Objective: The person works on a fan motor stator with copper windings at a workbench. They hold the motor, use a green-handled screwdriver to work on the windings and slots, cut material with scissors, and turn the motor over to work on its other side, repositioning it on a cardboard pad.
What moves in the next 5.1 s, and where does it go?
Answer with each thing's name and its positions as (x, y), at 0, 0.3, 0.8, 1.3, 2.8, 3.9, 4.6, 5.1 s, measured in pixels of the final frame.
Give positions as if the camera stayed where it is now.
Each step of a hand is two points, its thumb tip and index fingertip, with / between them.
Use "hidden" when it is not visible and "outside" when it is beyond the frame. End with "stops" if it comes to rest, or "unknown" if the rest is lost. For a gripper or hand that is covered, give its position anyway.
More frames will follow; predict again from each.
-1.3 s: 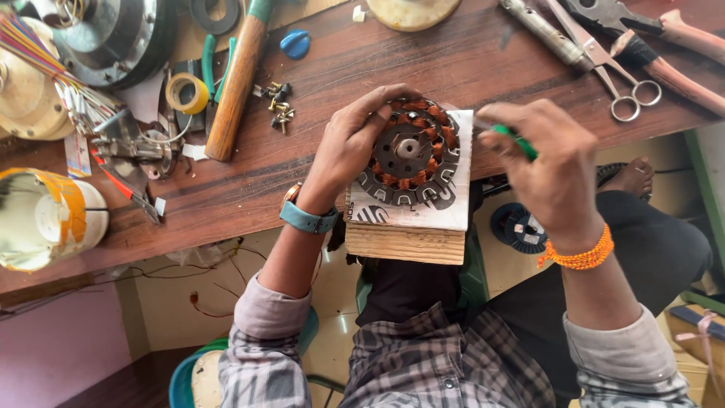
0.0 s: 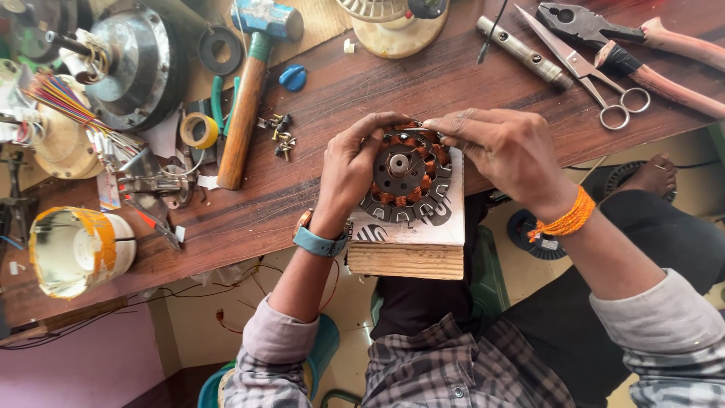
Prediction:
green-handled screwdriver: (444, 130) (446, 131) (448, 134) (450, 134) (464, 143) (484, 147) (559, 73) (481, 123)
fan motor stator with copper windings: (403, 170) (399, 170) (397, 168) (399, 169) (396, 167) (402, 166) (427, 154) (430, 155)
left hand: (379, 130)/(402, 118) (388, 131)/(401, 116) (400, 131)/(403, 119) (398, 125)/(405, 116) (383, 123)/(393, 108) (387, 122)/(395, 108) (398, 118)/(389, 70) (401, 129)/(394, 92)
right hand: (446, 139)/(430, 121) (444, 143)/(437, 120) (447, 144)/(433, 125) (454, 147)/(440, 130) (461, 142)/(467, 121) (468, 129)/(472, 126) (573, 96)/(579, 79) (504, 118)/(492, 108)

